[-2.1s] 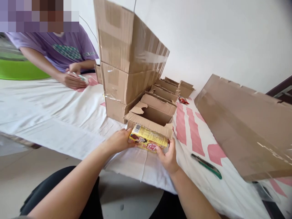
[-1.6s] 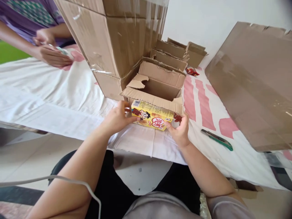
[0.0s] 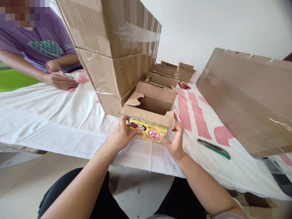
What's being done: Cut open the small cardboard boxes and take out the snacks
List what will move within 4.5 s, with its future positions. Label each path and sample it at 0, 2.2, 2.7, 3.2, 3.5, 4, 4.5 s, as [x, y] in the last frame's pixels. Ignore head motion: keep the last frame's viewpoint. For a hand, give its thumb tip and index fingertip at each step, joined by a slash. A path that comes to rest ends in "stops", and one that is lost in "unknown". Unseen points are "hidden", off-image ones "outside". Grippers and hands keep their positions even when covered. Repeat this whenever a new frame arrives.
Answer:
yellow snack box: [148, 131] hidden hidden hidden [148, 127] [148, 121] [148, 116]

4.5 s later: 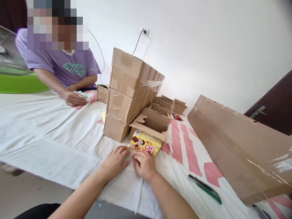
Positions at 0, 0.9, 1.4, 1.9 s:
left hand: [127, 160]/[129, 154] [127, 161]/[130, 154] [129, 161]/[133, 154] [133, 161]/[133, 162]
right hand: [135, 161]/[131, 158] [135, 163]/[132, 160] [131, 166]/[131, 159] [131, 165]/[131, 164]

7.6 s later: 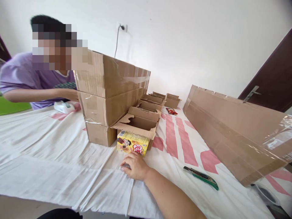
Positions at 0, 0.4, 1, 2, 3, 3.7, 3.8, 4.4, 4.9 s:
small taped cardboard box: hidden hidden [59, 142] [59, 142] [124, 190] [120, 200] [118, 201] [114, 207] [120, 200]
green utility knife: [202, 177] [202, 177] [202, 177] [202, 177] [202, 177] [193, 170] [193, 163] [128, 159] [163, 159]
right hand: [120, 171]/[120, 168] [121, 170]/[121, 167] [121, 171]/[120, 168] [98, 155]/[103, 137] [155, 216]/[157, 174] [197, 173]/[193, 168] [195, 165]/[191, 159] [139, 155]/[130, 154] [168, 163]/[156, 168]

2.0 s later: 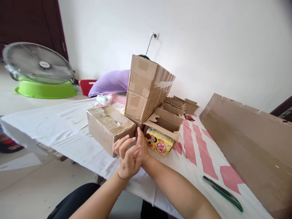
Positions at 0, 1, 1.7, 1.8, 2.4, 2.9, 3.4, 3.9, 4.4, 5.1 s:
small taped cardboard box: [111, 129] [160, 179] [172, 185] [172, 185] [169, 189] [170, 186] stops
green utility knife: [224, 193] [224, 193] [214, 181] [216, 174] [168, 153] [200, 161] [204, 163] [204, 165] [214, 170] [219, 172]
left hand: [139, 150]/[140, 148] [142, 150]/[146, 141] [153, 156]/[161, 148] [153, 155]/[160, 147] [152, 155]/[160, 146] [152, 155]/[160, 147] stops
right hand: [131, 144]/[137, 130] [180, 212]/[182, 174] [217, 186]/[212, 179] [217, 176]/[213, 169] [174, 152]/[165, 150] [203, 165]/[189, 168] [203, 171]/[192, 172] [202, 173]/[190, 172] [213, 174]/[198, 171] [223, 175]/[204, 170]

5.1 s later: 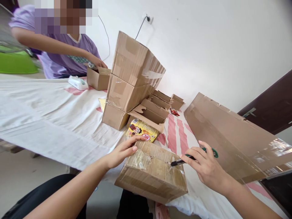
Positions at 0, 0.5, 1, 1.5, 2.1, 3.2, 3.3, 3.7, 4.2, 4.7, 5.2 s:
small taped cardboard box: [152, 170] [152, 170] [153, 170] [157, 171] [157, 170] [156, 170] [157, 170] [156, 170] [158, 170] [158, 174] [157, 176]
green utility knife: [194, 158] [191, 173] hidden hidden [199, 175] stops
left hand: [137, 146]/[145, 139] [137, 145]/[145, 139] [136, 144]/[145, 139] [140, 147]/[148, 140] [140, 148]/[148, 141] [144, 147]/[149, 141] [144, 147]/[150, 142] [143, 147]/[149, 141] [141, 144]/[150, 140] [138, 144]/[148, 140] [145, 187]/[153, 149]
right hand: [197, 160]/[182, 157] [195, 174]/[187, 168] [179, 157]/[172, 156] [193, 171]/[188, 174] [209, 181]/[211, 187] [203, 208]/[209, 213] [205, 212]/[211, 215] [208, 210]/[212, 210] [194, 186]/[191, 170] [213, 204]/[202, 198] outside/[172, 182]

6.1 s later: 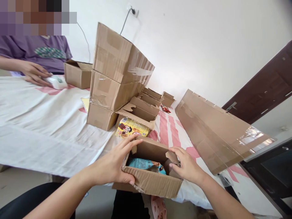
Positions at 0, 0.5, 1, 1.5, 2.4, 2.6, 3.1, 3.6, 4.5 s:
small taped cardboard box: [151, 169] [151, 169] [151, 170] [151, 169] [153, 170] [153, 171] [151, 172] [153, 172] [133, 150]
blue snack packet: [147, 165] [147, 165] [147, 165] [147, 165] [147, 165] [147, 165] [148, 166] [150, 165] [174, 127]
right hand: [172, 164]/[168, 150] [185, 165]/[173, 161] [179, 166]/[172, 163] [173, 177]/[167, 167] [183, 167]/[173, 164] [167, 174]/[163, 163] [165, 176]/[166, 169] [161, 162]/[163, 164] [185, 126]/[184, 130]

